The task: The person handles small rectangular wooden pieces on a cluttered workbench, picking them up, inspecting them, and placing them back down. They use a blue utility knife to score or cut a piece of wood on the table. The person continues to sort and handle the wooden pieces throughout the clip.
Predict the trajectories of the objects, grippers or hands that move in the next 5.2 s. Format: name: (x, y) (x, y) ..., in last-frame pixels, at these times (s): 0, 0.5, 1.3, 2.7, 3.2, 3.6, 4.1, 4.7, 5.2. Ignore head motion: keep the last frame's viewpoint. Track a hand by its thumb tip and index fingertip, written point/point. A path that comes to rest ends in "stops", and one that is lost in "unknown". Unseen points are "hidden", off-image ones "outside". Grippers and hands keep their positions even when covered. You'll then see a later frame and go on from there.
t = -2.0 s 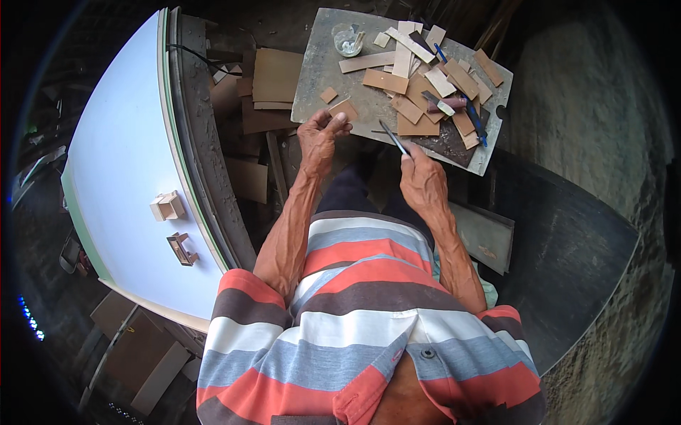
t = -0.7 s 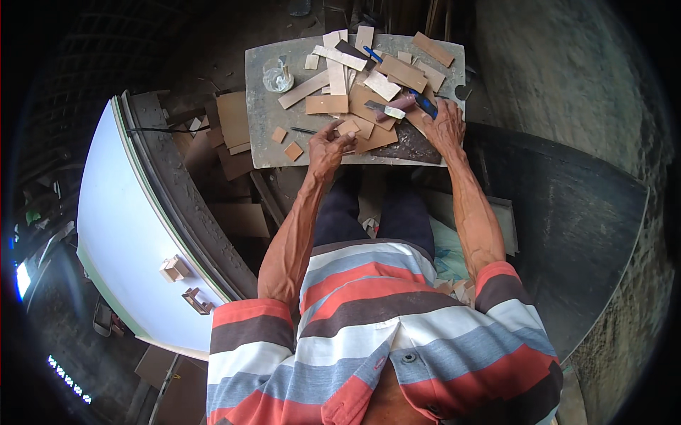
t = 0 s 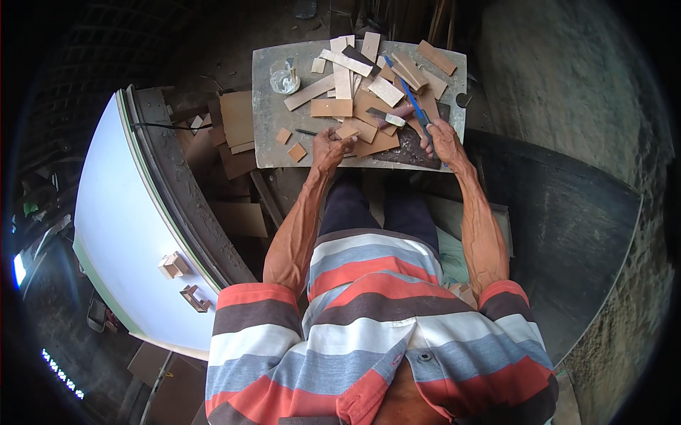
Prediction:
small brown wooden piece: (346, 131) (360, 140) (420, 151) (451, 145) stops
blue hand saw: (413, 101) (399, 112) (462, 128) (473, 178) (473, 178) (473, 178) (474, 175) (475, 171) (472, 167)
left hand: (356, 137)/(347, 130) (365, 153)/(360, 134) (337, 142)/(326, 117) (444, 151)/(451, 141) (444, 151)/(454, 142) stops
right hand: (428, 126)/(424, 132) (377, 152)/(385, 157) (428, 159)/(433, 164) (458, 216)/(471, 190) (456, 217)/(468, 192) (458, 218)/(470, 192) (460, 214)/(471, 189) (462, 211)/(472, 186) (459, 204)/(470, 179)

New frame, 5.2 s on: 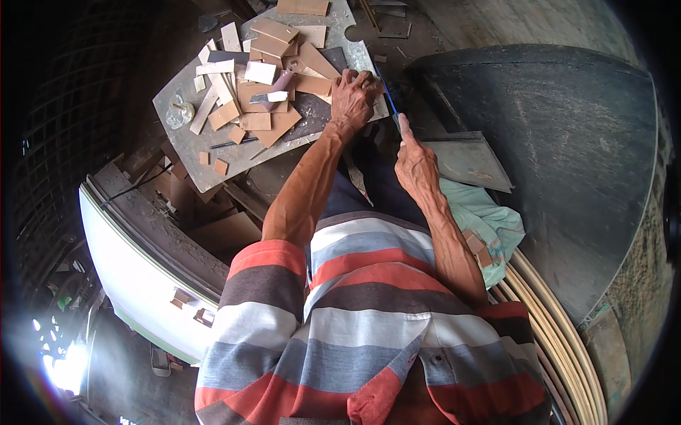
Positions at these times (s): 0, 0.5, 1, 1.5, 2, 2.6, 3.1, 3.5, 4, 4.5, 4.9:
blue hand saw: (392, 104) (395, 109) (396, 111) (394, 107) (392, 98) (393, 99) (391, 95) (389, 94) (393, 97) (388, 92) (387, 90)
right hand: (403, 151)/(404, 117) (409, 159)/(410, 125) (411, 160)/(411, 129) (407, 160)/(408, 125) (405, 137)/(405, 106) (408, 145)/(407, 112) (406, 137)/(405, 106) (405, 135)/(404, 102) (414, 142)/(410, 113) (402, 130)/(399, 99) (400, 130)/(398, 98)

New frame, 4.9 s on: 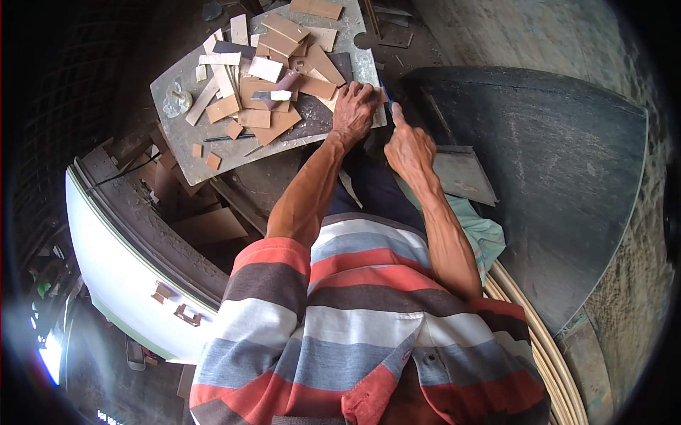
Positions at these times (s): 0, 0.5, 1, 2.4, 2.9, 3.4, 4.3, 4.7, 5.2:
blue hand saw: (388, 101) (389, 101) (389, 101) (399, 109) (391, 98) (391, 102) (401, 115) (398, 113) (391, 98)
right hand: (398, 140)/(399, 110) (398, 132)/(400, 105) (399, 130)/(399, 103) (413, 151)/(412, 121) (403, 133)/(402, 106) (404, 133)/(401, 105) (414, 162)/(413, 128) (411, 158)/(410, 127) (400, 126)/(399, 100)

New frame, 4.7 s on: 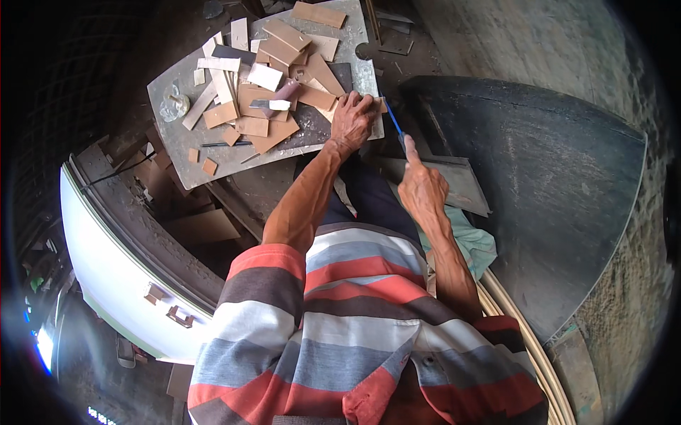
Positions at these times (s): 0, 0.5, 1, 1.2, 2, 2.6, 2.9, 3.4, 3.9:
blue hand saw: (397, 125) (391, 109) (393, 119) (393, 116) (392, 114) (401, 130) (398, 132) (393, 119) (398, 124)
right hand: (407, 171)/(408, 139) (398, 139)/(398, 112) (408, 156)/(406, 129) (404, 146)/(402, 120) (403, 147)/(401, 121) (417, 177)/(416, 143) (413, 177)/(412, 142) (406, 152)/(403, 123) (409, 166)/(408, 132)

